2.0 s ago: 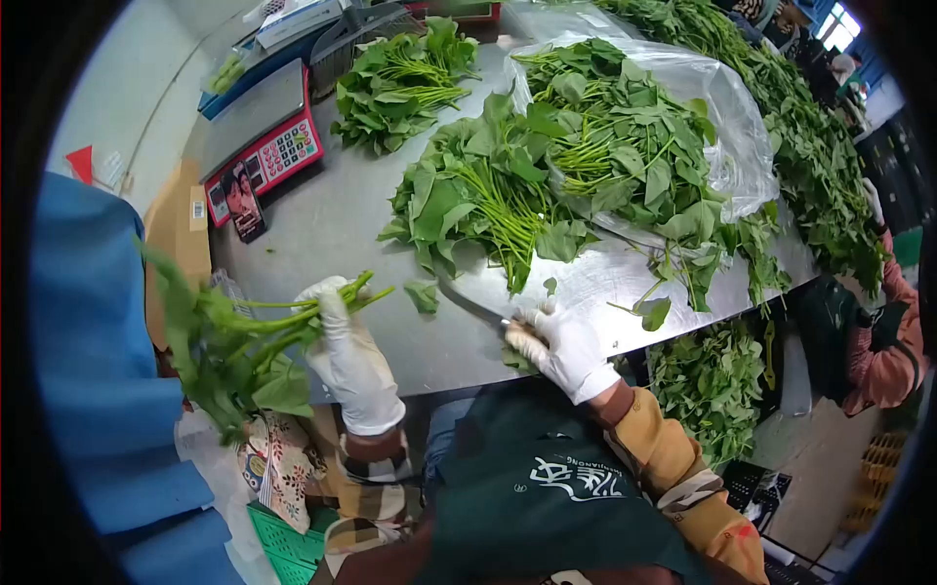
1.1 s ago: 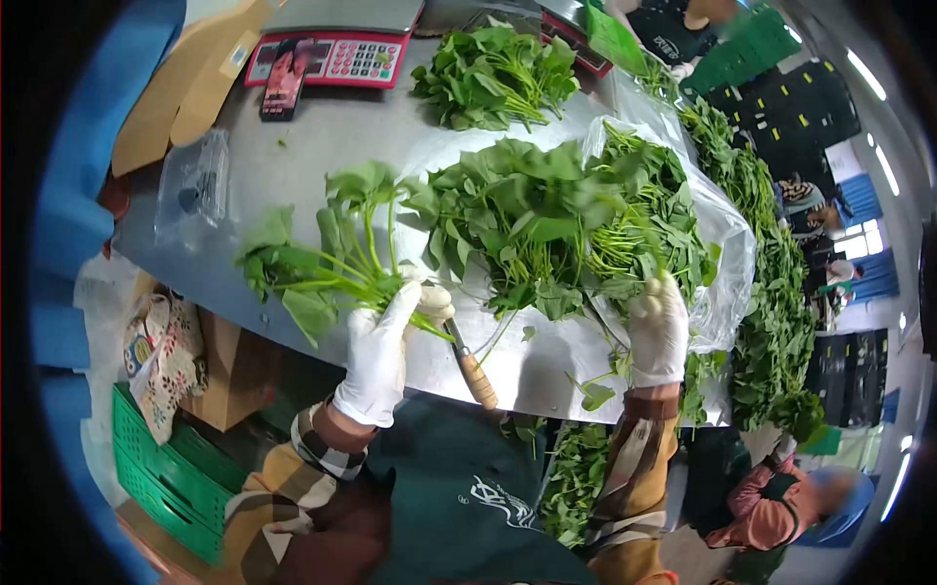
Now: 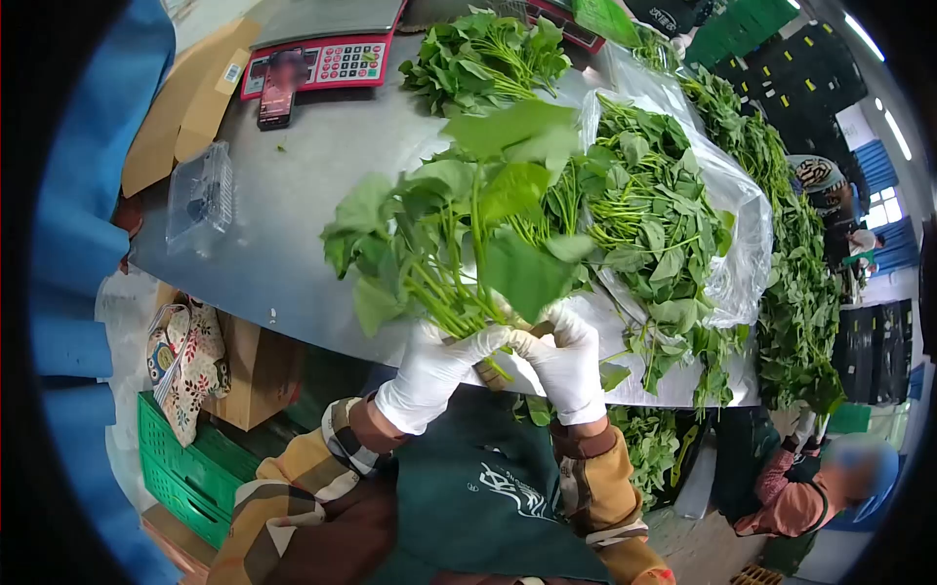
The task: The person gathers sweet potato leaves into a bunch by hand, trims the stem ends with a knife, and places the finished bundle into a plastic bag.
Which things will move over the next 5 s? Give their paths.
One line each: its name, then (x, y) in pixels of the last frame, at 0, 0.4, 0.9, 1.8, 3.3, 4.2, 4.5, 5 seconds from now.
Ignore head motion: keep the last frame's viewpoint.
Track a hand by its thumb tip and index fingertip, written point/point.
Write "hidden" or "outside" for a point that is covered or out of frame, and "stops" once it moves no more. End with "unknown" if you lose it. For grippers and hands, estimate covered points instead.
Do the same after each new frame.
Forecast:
bunch of sweet potato leaves: (442, 249) (330, 223) (385, 250) (364, 312) (467, 345) (486, 373) (348, 279) (349, 250)
left hand: (497, 330)/(501, 307) (401, 256)/(410, 242) (433, 284)/(448, 267) (438, 360)/(446, 347) (515, 376)/(514, 372) (540, 402)/(544, 381) (451, 308)/(441, 291) (410, 277)/(397, 274)
right hand: (508, 335)/(512, 320) (596, 255)/(592, 243) (553, 257)/(556, 250) (557, 251)/(558, 244) (565, 313)/(570, 301) stops

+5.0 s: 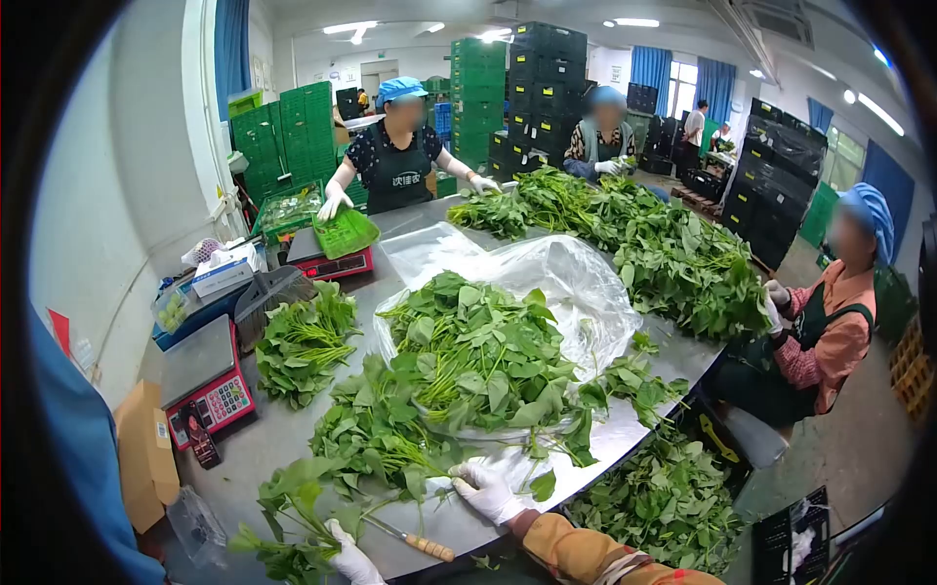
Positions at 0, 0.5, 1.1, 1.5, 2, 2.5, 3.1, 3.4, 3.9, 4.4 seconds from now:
bunch of sweet potato leaves: (293, 524) (294, 527) (291, 522) (292, 516) (299, 508) (311, 485) (305, 483) (281, 479) (354, 488) (353, 498)
left hand: (336, 522)/(333, 524) (336, 524)/(336, 525) (334, 534)/(337, 525) (331, 527)/(337, 522) (333, 517)/(338, 513) (338, 501)/(344, 498) (335, 503)/(342, 500) (331, 510)/(342, 507) (385, 518)/(397, 503) (372, 519)/(394, 509)
right hand: (456, 482)/(454, 473) (454, 480)/(453, 471) (454, 484)/(452, 476) (453, 482)/(452, 473) (452, 483)/(451, 473) (454, 483)/(454, 473) (455, 483)/(455, 473) (456, 481)/(456, 472) (420, 509)/(420, 507) (412, 531)/(411, 523)

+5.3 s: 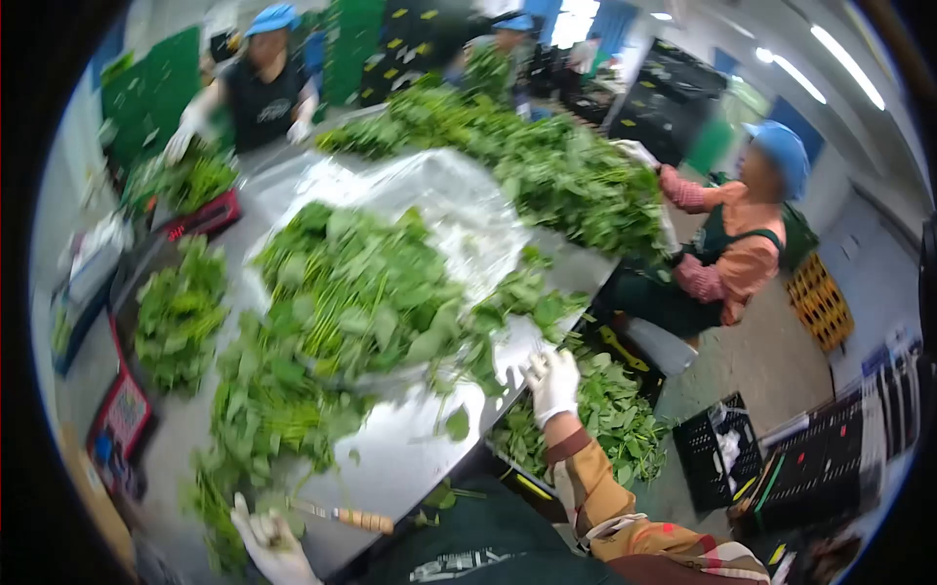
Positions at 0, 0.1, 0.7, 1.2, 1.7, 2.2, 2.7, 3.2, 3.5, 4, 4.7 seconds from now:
bunch of sweet potato leaves: (227, 515) (221, 511) (232, 538) (230, 539) (227, 537) (256, 527) (261, 514) (206, 547) (236, 536) (229, 534) (251, 532)
left hand: (232, 517)/(238, 494) (233, 516)/(237, 494) (256, 529)/(268, 515) (257, 532)/(269, 515) (260, 530)/(267, 518) (312, 515)/(300, 503) (320, 515)/(304, 502) (225, 533)/(229, 518) (255, 531)/(262, 520) (258, 534)/(262, 519) (305, 519)/(288, 508)
right hand: (546, 348)/(556, 342) (541, 347)/(544, 337) (306, 429)/(297, 420) (289, 416)/(292, 416) (315, 437)/(304, 429) (335, 515)/(329, 506) (340, 510)/(337, 502) (469, 368)/(454, 353) (357, 386)/(351, 374) (313, 396)/(312, 390) (311, 518)/(308, 507)

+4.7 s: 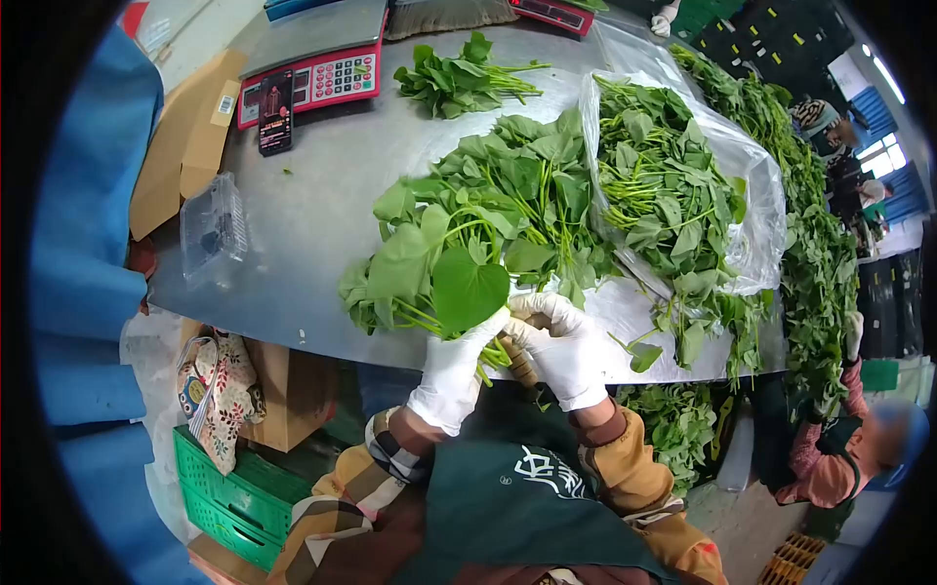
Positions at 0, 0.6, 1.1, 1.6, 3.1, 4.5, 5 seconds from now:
bunch of sweet potato leaves: (417, 278) (415, 271) (421, 262) (410, 265) (366, 262) (371, 273) (402, 246)
left hand: (504, 318)/(490, 293) (486, 293)/(494, 286) (491, 308)/(485, 299) (477, 307)/(479, 303) (399, 277)/(417, 271) (412, 294)/(429, 287) (498, 286)/(484, 273)
right hand: (508, 322)/(514, 310) (571, 286)/(569, 283) (494, 339)/(502, 325) (495, 353)/(498, 339) (749, 309)/(738, 296) (600, 226)/(593, 226) (533, 307)/(541, 298)

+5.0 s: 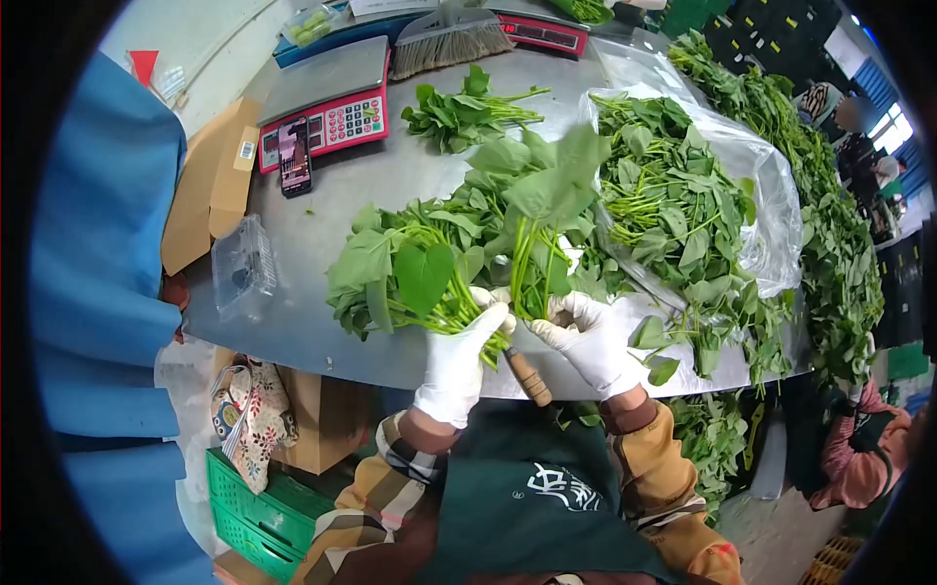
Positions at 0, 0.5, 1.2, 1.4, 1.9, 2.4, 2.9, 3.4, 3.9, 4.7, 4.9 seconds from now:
bunch of sweet potato leaves: (410, 278) (407, 288) (370, 262) (359, 269) (380, 266) (405, 279) (352, 265) (356, 281) (384, 278) (375, 257) (327, 259)
left hand: (500, 310)/(487, 298) (499, 310)/(482, 302) (398, 298)/(407, 278) (376, 303)/(389, 290) (403, 307)/(424, 294) (476, 316)/(468, 299) (452, 309)/(442, 299) (415, 305)/(415, 299) (433, 304)/(432, 298) (471, 300)/(457, 279) (405, 278)/(403, 251)
right hand: (539, 327)/(548, 319) (537, 314)/(534, 320) (595, 282)/(587, 272) (562, 262)/(564, 245) (578, 229)/(577, 223) (519, 318)/(522, 300) (564, 311)/(571, 305) (587, 240)/(581, 238) (652, 260)/(643, 259) (559, 342)/(559, 321) (579, 285)/(585, 270)

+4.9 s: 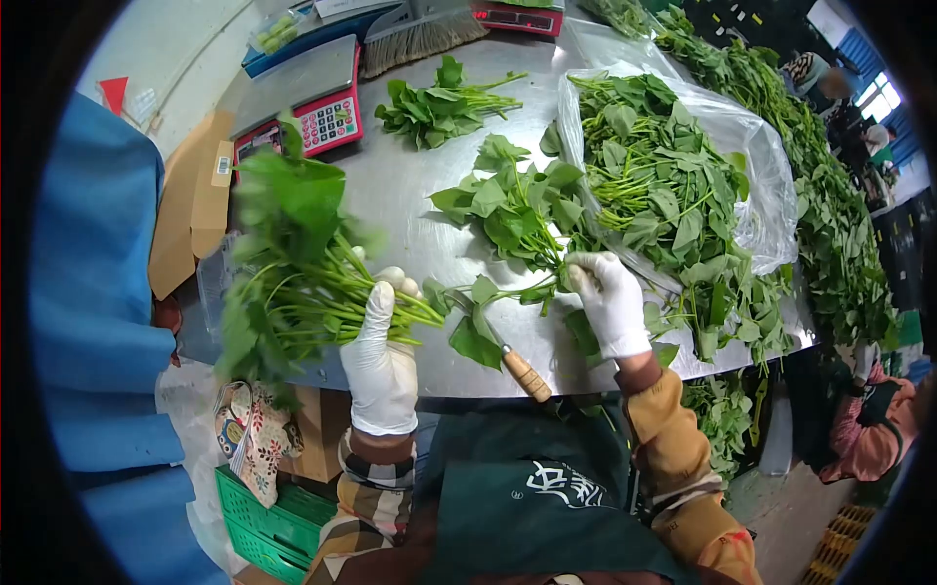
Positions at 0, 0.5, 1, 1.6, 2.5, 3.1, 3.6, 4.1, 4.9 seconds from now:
bunch of sweet potato leaves: (300, 278) (383, 282) (409, 284) (362, 274) (369, 288) (401, 284) (397, 289) (361, 274) (394, 277)
sweet potato leaf sprig: hidden hidden hidden hidden hidden hidden hidden (477, 189) (554, 165)
left hand: (381, 290)/(379, 260) (422, 312)/(418, 295) (473, 324)/(466, 307) (379, 296)/(384, 276) (407, 303)/(404, 289) (461, 314)/(444, 295) (475, 319)/(447, 289) (362, 301)/(371, 288) (410, 314)/(414, 299)
right hand: (569, 277)/(574, 261) (598, 240)/(594, 238) (512, 330)/(498, 309) (550, 268)/(560, 250) (607, 245)/(607, 236) (506, 345)/(505, 324) (515, 332)/(514, 323) (625, 299)/(625, 283) (562, 234)/(556, 234)

